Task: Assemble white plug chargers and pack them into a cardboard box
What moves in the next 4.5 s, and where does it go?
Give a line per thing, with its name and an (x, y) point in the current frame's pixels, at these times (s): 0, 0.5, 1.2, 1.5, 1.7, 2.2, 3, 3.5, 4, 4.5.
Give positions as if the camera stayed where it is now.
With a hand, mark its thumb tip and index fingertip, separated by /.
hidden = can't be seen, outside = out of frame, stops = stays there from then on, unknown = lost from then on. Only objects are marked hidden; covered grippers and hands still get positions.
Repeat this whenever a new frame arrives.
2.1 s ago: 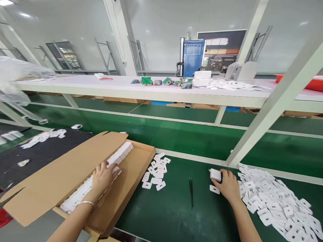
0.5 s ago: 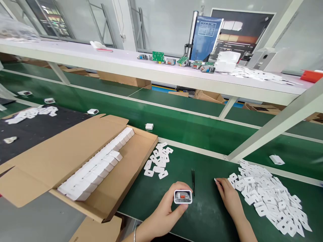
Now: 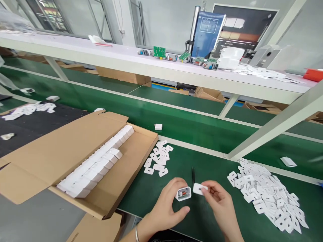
white plug charger: (184, 194) (178, 192) (182, 190) (181, 185) (172, 185) (172, 184) (172, 181) (172, 179) (129, 145) (127, 149)
white slotted charger cover: (200, 189) (182, 194) (183, 193) (182, 189) (172, 190) (172, 189) (173, 185) (173, 186) hidden hidden
white plug charger: (158, 127) (158, 127) (158, 127) (158, 127) (158, 127) (198, 145) (199, 150) stops
white slotted charger cover: hidden hidden hidden hidden hidden hidden hidden hidden (229, 180) (216, 187)
left hand: (190, 206)/(190, 189) (178, 193)/(186, 188) (180, 186)/(189, 187) (178, 182)/(186, 183) (169, 183)/(175, 183) unknown
right hand: (202, 186)/(201, 186) (184, 189)/(183, 188) (187, 186)/(182, 185) (184, 183)/(180, 186) (190, 154)/(189, 151) (198, 146)/(197, 142) (179, 178)/(173, 176) (180, 182)/(175, 170) (219, 188)/(225, 178) (215, 189)/(213, 184)

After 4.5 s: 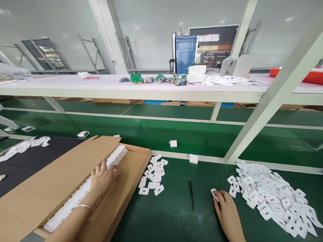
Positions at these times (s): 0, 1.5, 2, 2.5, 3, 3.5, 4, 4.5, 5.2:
white plug charger: (193, 159) (184, 195) (177, 201) (184, 199) (185, 197) (185, 200) (183, 197) (182, 200) (184, 204)
white slotted charger cover: (215, 195) (200, 197) (189, 205) (184, 200) (185, 199) (185, 201) (184, 200) (182, 204) (184, 207)
left hand: (117, 167)/(116, 166) (180, 191)/(195, 192) (177, 195)/(191, 201) (183, 195)/(193, 194) (183, 193)/(192, 191) (181, 193)/(191, 194) (182, 194)/(189, 189) (178, 198)/(188, 194) (181, 198)/(188, 199)
right hand: (214, 198)/(213, 192) (200, 199)/(195, 190) (190, 206)/(184, 196) (193, 189)/(183, 189) (190, 193)/(186, 190) (190, 192)/(184, 193) (187, 189)/(183, 192) (186, 198)/(183, 194) (184, 199)/(182, 198)

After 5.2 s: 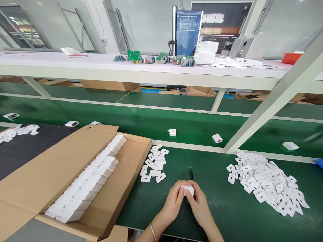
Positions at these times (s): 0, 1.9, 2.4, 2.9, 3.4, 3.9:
white plug charger: (94, 124) (94, 124) (144, 114) (168, 139) (183, 191) (184, 199)
white slotted charger cover: hidden hidden hidden (214, 175) (195, 186) (185, 192)
left hand: (184, 185)/(190, 186) (130, 130)/(127, 128) (148, 124)/(146, 123) (172, 133)/(179, 142) (185, 166)/(192, 180) (185, 191)/(192, 187)

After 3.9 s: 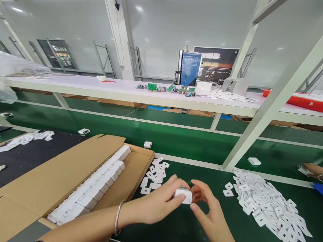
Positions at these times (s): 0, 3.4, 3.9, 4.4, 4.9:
white plug charger: (147, 145) (166, 207) (176, 201) (182, 202) (179, 212)
white slotted charger cover: hidden (226, 199) (201, 201) (180, 205) (177, 216)
left hand: (184, 195)/(190, 193) (160, 200)/(167, 204) (170, 195)/(177, 202) (178, 199)/(183, 204) (173, 210)/(180, 207)
right hand: (192, 199)/(188, 186) (226, 200)/(224, 199) (199, 203)/(198, 200) (181, 209)/(179, 198) (183, 209)/(175, 209)

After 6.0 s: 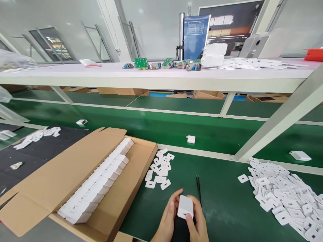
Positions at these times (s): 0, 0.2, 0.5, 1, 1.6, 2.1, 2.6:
white plug charger: (185, 206) (185, 206) (186, 210) (130, 152) (126, 154) stops
white slotted charger cover: (243, 178) (243, 178) (243, 178) (243, 179) (223, 185) (227, 185) (227, 186)
left hand: (174, 200)/(183, 192) (176, 198)/(184, 189) (181, 202)/(187, 194) (134, 153)/(134, 148) (129, 155)/(129, 151) (141, 165)/(143, 159) (176, 170)/(175, 158)
right hand: (187, 211)/(186, 198) (188, 211)/(187, 196) (184, 211)/(183, 197) (230, 191)/(235, 180) (218, 190)/(220, 182) (229, 185)/(229, 183) (230, 184)/(230, 184)

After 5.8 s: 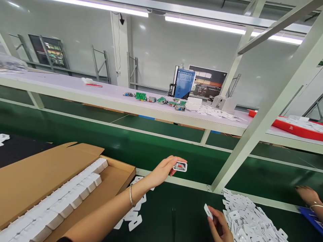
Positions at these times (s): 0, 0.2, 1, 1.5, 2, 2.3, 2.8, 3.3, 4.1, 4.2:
white plug charger: (180, 166) (182, 179) (171, 190) (170, 171) (173, 168) (174, 169) (173, 167) (169, 165) (160, 169) (162, 170)
white slotted charger cover: (208, 212) (211, 208) (174, 192) (174, 179) (174, 179) (173, 180) (174, 175) (191, 162) hidden hidden
left hand: (178, 157)/(185, 163) (178, 166)/(188, 174) (172, 181)/(179, 187) (167, 171)/(177, 174) (168, 170)/(176, 172) (168, 171)/(176, 173) (169, 169)/(176, 172) (165, 166)/(174, 171) (156, 165)/(164, 169) (156, 165)/(164, 169)
right hand: (210, 215)/(208, 208) (211, 213)/(208, 204) (177, 197)/(171, 184) (176, 174)/(172, 170) (165, 184)/(169, 168) (171, 181)/(172, 168) (174, 177)/(173, 167) (195, 162)/(192, 160) (228, 197)/(229, 194) (229, 206)/(236, 201)

